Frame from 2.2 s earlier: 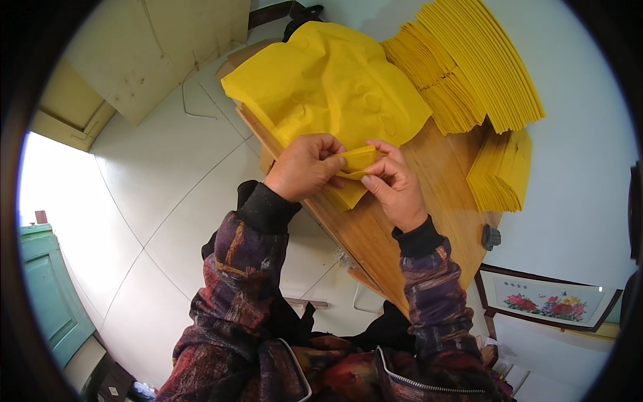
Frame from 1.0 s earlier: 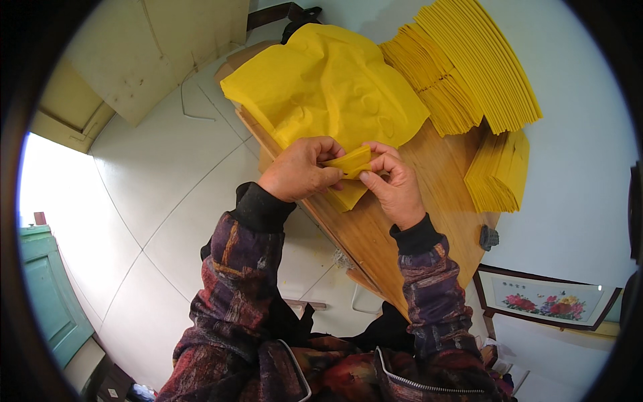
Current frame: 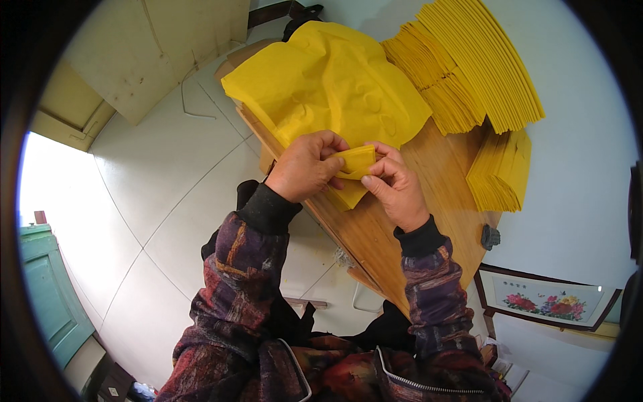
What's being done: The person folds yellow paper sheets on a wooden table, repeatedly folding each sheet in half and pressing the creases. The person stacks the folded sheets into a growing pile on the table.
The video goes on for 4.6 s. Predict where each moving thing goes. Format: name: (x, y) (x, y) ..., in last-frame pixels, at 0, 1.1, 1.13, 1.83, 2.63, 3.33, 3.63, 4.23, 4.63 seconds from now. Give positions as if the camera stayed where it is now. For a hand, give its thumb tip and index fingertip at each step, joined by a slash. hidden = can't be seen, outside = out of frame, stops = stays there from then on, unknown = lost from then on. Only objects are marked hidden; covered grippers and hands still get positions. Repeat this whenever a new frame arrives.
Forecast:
bunch of yellow paper sheets: (328, 98) (329, 97) (329, 97) (329, 98) (349, 99) (337, 103) (334, 101) (328, 99) (327, 97)
left hand: (342, 160)/(344, 156) (346, 169)/(347, 155) (346, 170)/(347, 154) (342, 160)/(345, 156) (322, 149)/(325, 146) (336, 156)/(338, 153) (338, 155)/(341, 153) (339, 159)/(344, 155) (342, 158)/(345, 154)
right hand: (364, 179)/(368, 178) (365, 171)/(370, 173) (365, 171)/(370, 172) (378, 189)/(379, 182) (463, 225)/(465, 225) (472, 226)/(474, 225) (371, 203)/(368, 191) (367, 190)/(368, 186) (367, 183)/(371, 183)

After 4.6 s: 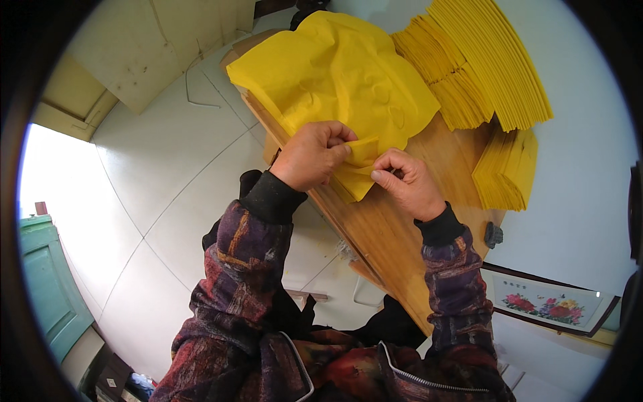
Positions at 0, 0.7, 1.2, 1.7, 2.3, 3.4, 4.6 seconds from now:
right hand: (374, 175)/(378, 176) (377, 189)/(378, 182) (372, 186)/(376, 183) (373, 178)/(378, 178) (376, 189)/(378, 180) (374, 178)/(381, 179) (378, 165)/(381, 165)

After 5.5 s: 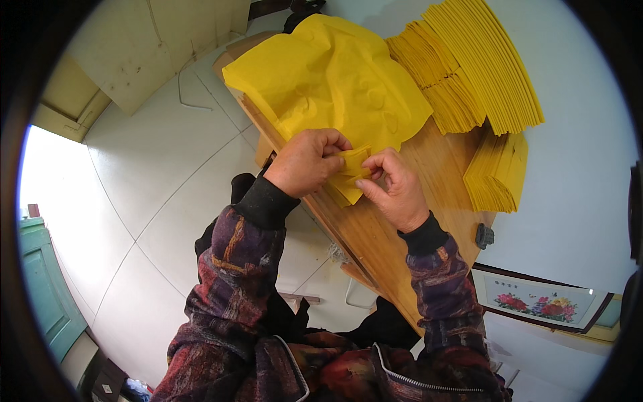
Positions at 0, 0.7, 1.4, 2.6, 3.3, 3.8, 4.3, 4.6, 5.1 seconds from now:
right hand: (363, 180)/(368, 168) (361, 190)/(366, 172) (369, 159)/(373, 154) (370, 187)/(372, 185) (370, 185)/(373, 183) (371, 189)/(373, 186) (370, 178)/(370, 174) (365, 185)/(363, 180) (364, 178)/(370, 176)

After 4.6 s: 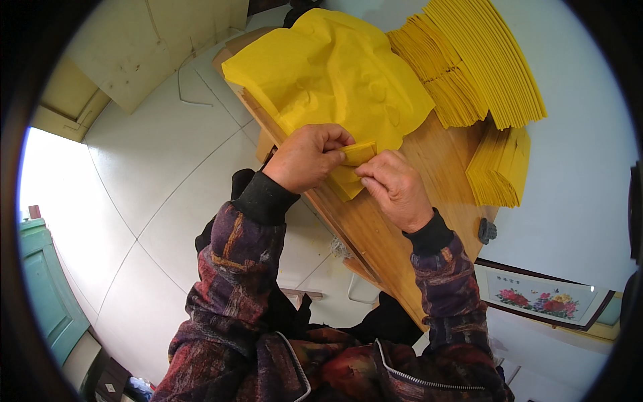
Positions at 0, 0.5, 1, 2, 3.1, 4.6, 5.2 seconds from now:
bunch of yellow paper sheets: (329, 85) (328, 86) (329, 86) (359, 72) (432, 244) (418, 229) (416, 235)
left hand: (343, 155)/(348, 147) (344, 155)/(348, 147) (337, 162)/(346, 147) (352, 183)/(355, 159) (409, 261)/(424, 245) (449, 223)/(450, 208) (420, 199)/(430, 173)
right hand: (367, 179)/(366, 173) (367, 172)/(372, 170) (368, 164)/(380, 145) (376, 137)/(380, 127) (435, 302)/(433, 300) (428, 215)/(442, 201) (440, 244)/(460, 237)

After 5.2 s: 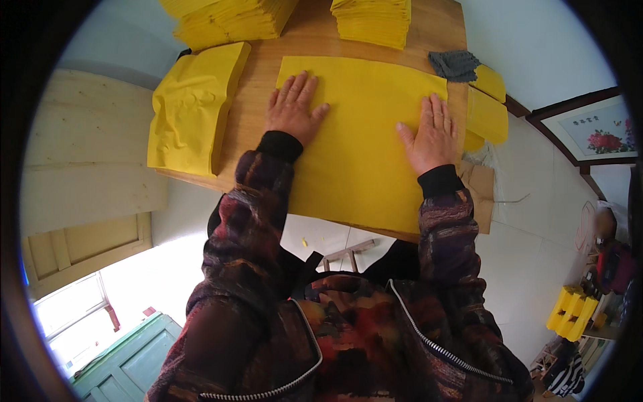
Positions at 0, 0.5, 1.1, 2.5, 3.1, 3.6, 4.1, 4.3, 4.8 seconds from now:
left hand: (323, 105)/(311, 78) (317, 145)/(313, 110) (310, 203)/(320, 179) (315, 202)/(329, 186) (309, 196)/(311, 193) (340, 214)/(350, 189) (343, 212)/(335, 190) (343, 213)/(336, 192) (340, 209)/(331, 190)
right hand: (401, 125)/(426, 98) (409, 155)/(423, 124) (377, 222)/(379, 203) (379, 223)/(380, 203) (392, 210)/(392, 206) (392, 203)/(393, 199) (364, 222)/(367, 206) (352, 215)/(358, 205) (351, 208)/(362, 199)

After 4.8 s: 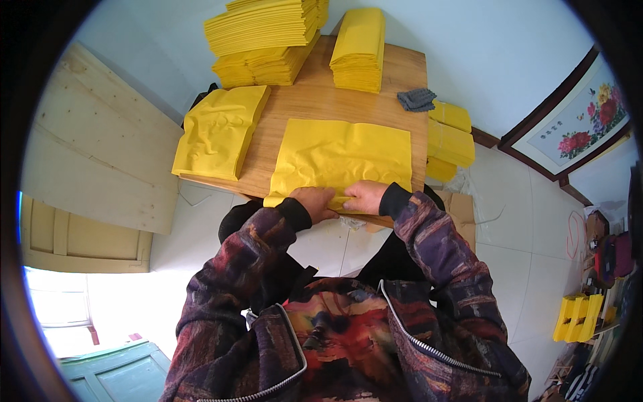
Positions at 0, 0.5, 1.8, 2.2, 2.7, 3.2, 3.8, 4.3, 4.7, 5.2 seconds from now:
bunch of yellow paper sheets: (345, 165) (344, 167) (334, 170) (337, 172) (333, 177) (333, 181) (332, 196) (323, 221) (316, 232) (310, 239)
left hand: (335, 216)/(328, 201) (309, 215)/(311, 199) (331, 217)/(329, 199) (331, 213)/(328, 197) (329, 216)/(333, 196) (328, 216)/(329, 202) (326, 207)/(325, 196) (317, 234)/(319, 217) (312, 249)/(318, 230) (308, 256)/(314, 240)
right hand: (344, 209)/(353, 205) (347, 214)/(351, 200) (350, 215)/(353, 199) (349, 210)/(351, 198) (347, 207)/(351, 193) (352, 202)/(353, 191) (352, 221)/(354, 208) (348, 242)/(349, 222) (343, 258)/(340, 234) (347, 254)/(348, 229)

